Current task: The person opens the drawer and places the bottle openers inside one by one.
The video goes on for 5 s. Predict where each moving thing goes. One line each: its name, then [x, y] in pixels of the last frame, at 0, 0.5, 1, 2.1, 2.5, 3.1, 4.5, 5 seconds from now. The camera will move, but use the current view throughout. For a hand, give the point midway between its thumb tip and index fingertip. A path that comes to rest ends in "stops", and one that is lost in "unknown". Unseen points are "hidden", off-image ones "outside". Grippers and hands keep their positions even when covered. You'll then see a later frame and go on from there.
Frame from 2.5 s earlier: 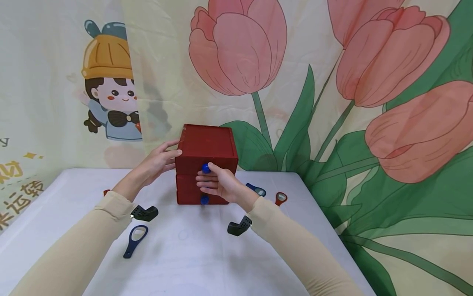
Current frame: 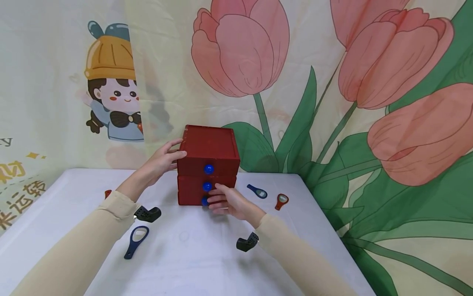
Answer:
red middle drawer with blue knob: [207, 184] [207, 184] [207, 184] [207, 185] [207, 187] [207, 190] [207, 196] [207, 199]
right hand: [211, 190] [203, 189] [200, 187] [201, 189] [201, 192] [201, 197] [201, 210] [201, 216]

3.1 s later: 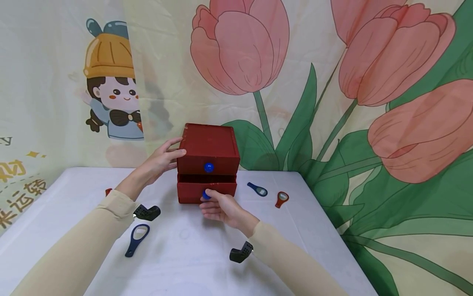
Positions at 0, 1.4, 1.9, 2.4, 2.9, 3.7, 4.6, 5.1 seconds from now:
red middle drawer with blue knob: [207, 188] [207, 194] [207, 198] [208, 201] [207, 203] stops
right hand: [201, 195] [201, 208] [201, 214] [202, 218] [202, 222] [199, 230] [227, 231] [253, 212]

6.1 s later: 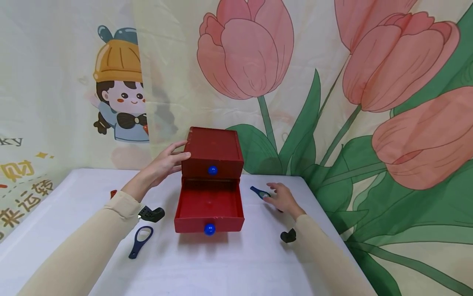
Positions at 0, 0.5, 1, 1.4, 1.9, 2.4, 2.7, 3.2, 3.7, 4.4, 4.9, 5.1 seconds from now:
blue bottle opener: [261, 193] [260, 193] [261, 192] [260, 193] [260, 194] [258, 192] [258, 190] [249, 191] [233, 194] [216, 199] [205, 203] [201, 205]
right hand: [264, 192] [261, 193] [261, 194] [260, 195] [260, 198] [259, 196] [258, 195] [249, 195] [234, 197] [217, 202] [206, 205] [202, 206]

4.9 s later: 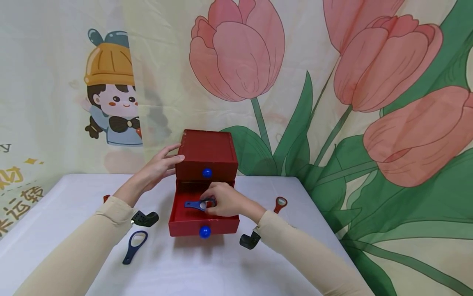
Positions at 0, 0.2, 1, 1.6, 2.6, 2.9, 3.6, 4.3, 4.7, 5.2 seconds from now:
blue bottle opener: [199, 206] [195, 207] [192, 212] stops
right hand: [201, 207] [196, 209] [193, 213] [193, 214] [231, 195] [251, 192] [275, 195] [280, 204] [275, 203] [275, 207]

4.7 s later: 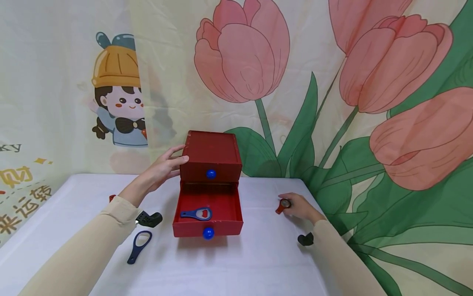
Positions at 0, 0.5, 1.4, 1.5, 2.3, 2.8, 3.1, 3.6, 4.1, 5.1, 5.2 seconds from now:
red bottle opener: [282, 206] [279, 208] [276, 209] [274, 207] [257, 198] [243, 196] [233, 197] [223, 203] [220, 206] [217, 212] [217, 213]
right hand: [280, 205] [279, 209] [276, 212] [274, 211] [257, 202] [244, 201] [235, 201] [224, 205] [221, 209] [218, 213] [218, 213]

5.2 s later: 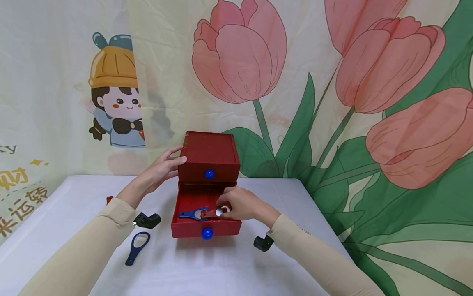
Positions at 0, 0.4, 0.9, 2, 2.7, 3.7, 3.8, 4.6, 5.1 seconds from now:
right hand: [216, 213] [217, 212] [222, 209] [240, 205] [243, 220] [229, 244] [226, 245] [212, 237] [200, 234]

